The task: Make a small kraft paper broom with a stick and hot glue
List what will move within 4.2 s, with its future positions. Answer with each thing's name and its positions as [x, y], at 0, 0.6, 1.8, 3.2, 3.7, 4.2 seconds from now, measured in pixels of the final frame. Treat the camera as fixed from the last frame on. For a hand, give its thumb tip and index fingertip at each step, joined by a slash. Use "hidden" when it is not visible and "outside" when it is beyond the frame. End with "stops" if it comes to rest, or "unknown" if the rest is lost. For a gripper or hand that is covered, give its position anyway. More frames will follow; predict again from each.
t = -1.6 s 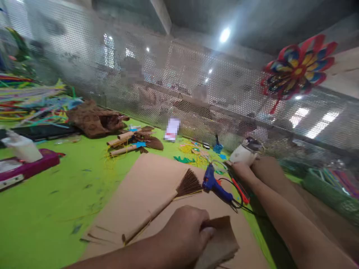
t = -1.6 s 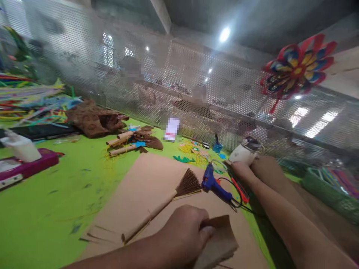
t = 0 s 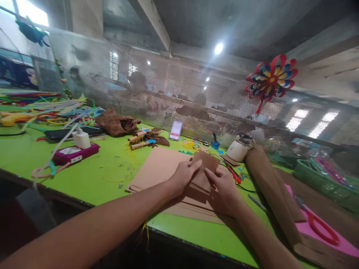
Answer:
small brown kraft paper piece: [204, 171] [203, 171] [204, 184] [204, 186] [201, 176] [205, 189]
left hand: [203, 162]/[205, 168] [198, 158]/[206, 165] [205, 167]/[207, 179] [206, 171]/[205, 182] [200, 163]/[200, 163] [202, 162]/[202, 168]
right hand: [206, 170]/[206, 177] [210, 168]/[213, 180] [233, 165]/[234, 164] [234, 159]/[238, 159] [207, 159]/[205, 164] [208, 173]/[212, 182]

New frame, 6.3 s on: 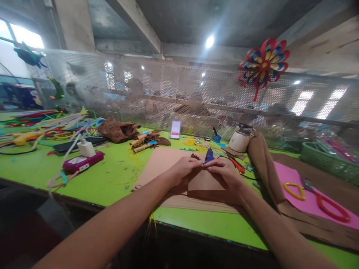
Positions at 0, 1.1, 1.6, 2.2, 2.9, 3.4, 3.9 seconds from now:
small brown kraft paper piece: [205, 183] [207, 181] [209, 172] [205, 177] [203, 176] [205, 178] [203, 185]
left hand: [204, 162]/[204, 169] [207, 169]/[206, 173] [204, 162]/[204, 165] unknown

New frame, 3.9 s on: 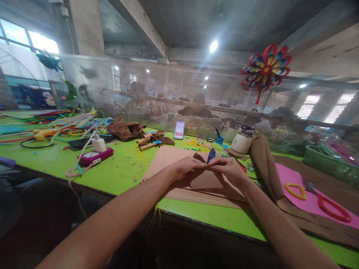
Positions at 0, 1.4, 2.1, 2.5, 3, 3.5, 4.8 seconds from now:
small brown kraft paper piece: [205, 179] [206, 178] [206, 180] [206, 181] [207, 180] [208, 178] [214, 175]
right hand: [211, 168]/[210, 166] [212, 167]/[212, 164] [210, 167]/[209, 169] [209, 169]/[210, 170] [212, 167]/[213, 168] [214, 160]/[213, 163] [218, 158]/[218, 164]

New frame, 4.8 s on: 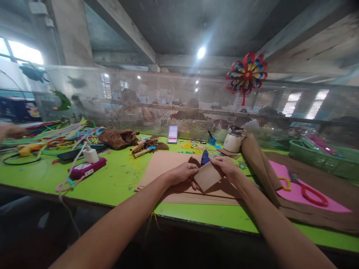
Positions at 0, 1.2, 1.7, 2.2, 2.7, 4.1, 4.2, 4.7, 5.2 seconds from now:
small brown kraft paper piece: [207, 176] [208, 179] [211, 186] [212, 185] [212, 186] [212, 187] [212, 187] [209, 189] [207, 190]
left hand: [204, 170]/[201, 177] [203, 175]/[204, 179] [202, 190]/[200, 194] [200, 189]/[202, 190] [197, 188]/[202, 191] [202, 195]/[197, 195] [204, 196]/[199, 195] [197, 176]/[200, 180] [203, 183]/[203, 187]
right hand: [209, 159]/[211, 165] [218, 178]/[216, 183] [219, 193]/[220, 199] [220, 192]/[223, 195] [222, 193]/[224, 194] [220, 197]/[225, 200] [218, 195]/[222, 198] [222, 181]/[220, 187] [214, 184]/[213, 188]

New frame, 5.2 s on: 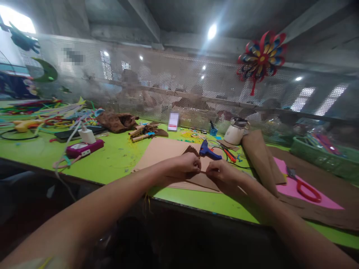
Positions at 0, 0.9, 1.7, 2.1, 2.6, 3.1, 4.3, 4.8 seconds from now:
small brown kraft paper piece: [202, 179] [205, 168] [208, 170] [204, 176] [202, 178] [201, 176] [206, 174] [207, 172]
left hand: [199, 172]/[198, 175] [192, 172]/[191, 175] [204, 175]/[198, 178] [203, 176]/[201, 177] [202, 174]/[200, 176] [205, 171]/[203, 175] [203, 170]/[201, 174] [206, 166]/[211, 167]
right hand: [209, 174]/[208, 177] [213, 177]/[215, 180] [216, 177]/[216, 181] [205, 176]/[207, 180] [206, 176]/[205, 178] [208, 172]/[202, 173] [209, 170]/[210, 174] [211, 165]/[212, 165]

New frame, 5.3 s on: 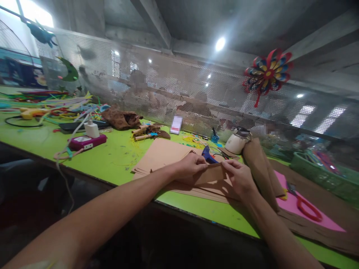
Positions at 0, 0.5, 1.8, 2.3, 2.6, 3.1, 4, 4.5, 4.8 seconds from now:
small brown kraft paper piece: [211, 173] [210, 177] [209, 172] [206, 175] [204, 179] [204, 179] [204, 178] [205, 179] [205, 180]
left hand: [208, 168]/[205, 173] [211, 170]/[205, 175] [209, 163]/[210, 166] [203, 177]/[204, 179] [198, 181]/[197, 185] [195, 177]/[197, 180] [199, 181]/[203, 183] [195, 182]/[198, 185] [190, 183]/[190, 187]
right hand: [224, 163]/[225, 165] [215, 166]/[215, 168] [217, 168]/[214, 170] [210, 180]/[209, 185] [209, 184]/[209, 191] [210, 182]/[210, 186] [211, 184]/[204, 183] [216, 188]/[209, 189] [224, 193]/[215, 191]

